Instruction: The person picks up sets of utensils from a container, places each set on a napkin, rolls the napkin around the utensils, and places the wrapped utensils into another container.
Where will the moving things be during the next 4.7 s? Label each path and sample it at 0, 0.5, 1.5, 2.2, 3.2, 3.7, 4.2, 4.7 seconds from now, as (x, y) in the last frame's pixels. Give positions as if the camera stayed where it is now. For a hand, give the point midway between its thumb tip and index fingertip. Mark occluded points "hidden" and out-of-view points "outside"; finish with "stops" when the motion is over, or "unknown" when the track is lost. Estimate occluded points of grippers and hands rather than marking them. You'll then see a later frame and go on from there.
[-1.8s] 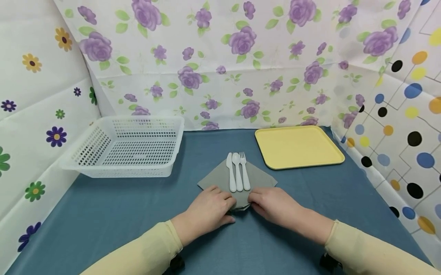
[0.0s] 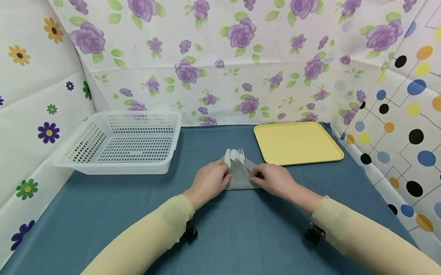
left hand: (226, 176) (226, 175) (228, 170) (237, 185) (241, 187) stops
right hand: (250, 179) (239, 179) (240, 181) (242, 180) (255, 185) (257, 182) (259, 177) (260, 182)

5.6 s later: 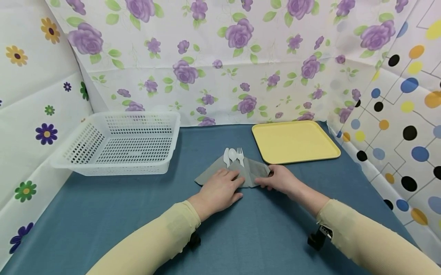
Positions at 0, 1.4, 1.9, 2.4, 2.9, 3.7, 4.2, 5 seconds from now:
left hand: (241, 186) (240, 186) (239, 186) (237, 188) (231, 191) stops
right hand: (255, 180) (244, 179) (241, 178) (242, 179) (242, 182) (241, 186) (246, 191) (245, 193)

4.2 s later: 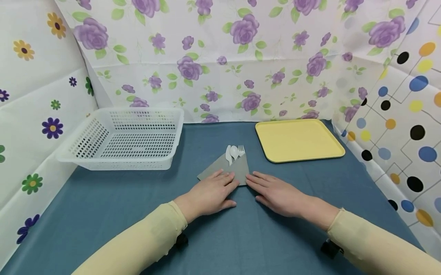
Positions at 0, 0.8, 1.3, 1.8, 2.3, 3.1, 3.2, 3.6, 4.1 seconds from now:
left hand: (235, 191) (234, 191) (233, 188) (228, 187) (212, 172) (208, 173) (208, 174) (208, 178) (211, 176)
right hand: (248, 189) (247, 191) (239, 191) stops

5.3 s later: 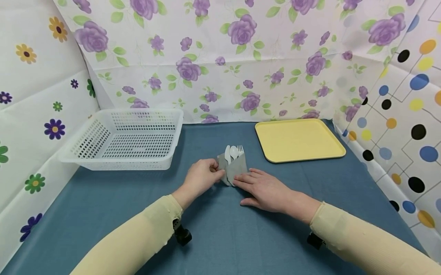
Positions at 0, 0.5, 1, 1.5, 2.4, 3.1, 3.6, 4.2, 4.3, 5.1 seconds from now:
left hand: (219, 173) (224, 169) (229, 169) (231, 171) (237, 175) (237, 177) (235, 177) (234, 183) (234, 187) unknown
right hand: (234, 191) (234, 191) (234, 191) (238, 190) (242, 193) (251, 186) (244, 184) stops

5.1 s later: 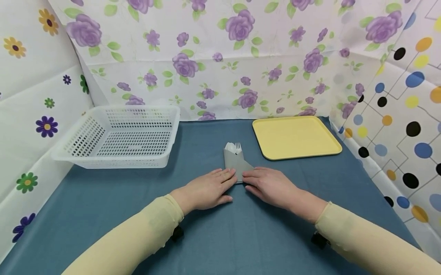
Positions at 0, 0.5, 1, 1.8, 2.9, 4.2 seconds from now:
white plastic cutlery set: (234, 148) (234, 148) (234, 148) (233, 148) (234, 147) (243, 141)

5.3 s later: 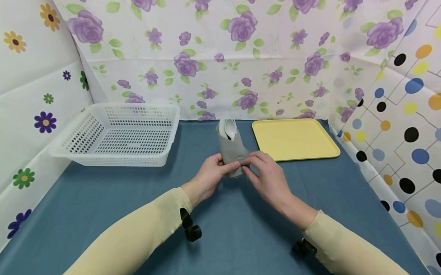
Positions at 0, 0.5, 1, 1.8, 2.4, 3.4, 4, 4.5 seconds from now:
gray napkin: (232, 151) (233, 151) (233, 151) (231, 153) (230, 154) (224, 149) (208, 140) (181, 130)
white plastic cutlery set: (230, 131) (233, 131) (233, 130) (230, 133) (230, 133) (224, 128) (210, 118) (184, 107)
left hand: (235, 159) (235, 159) (234, 159) (233, 156) (233, 157) (227, 152) (211, 144) (184, 134)
right hand: (239, 167) (241, 164) (240, 163) (239, 165) (238, 165) (239, 163) (231, 162) (216, 159)

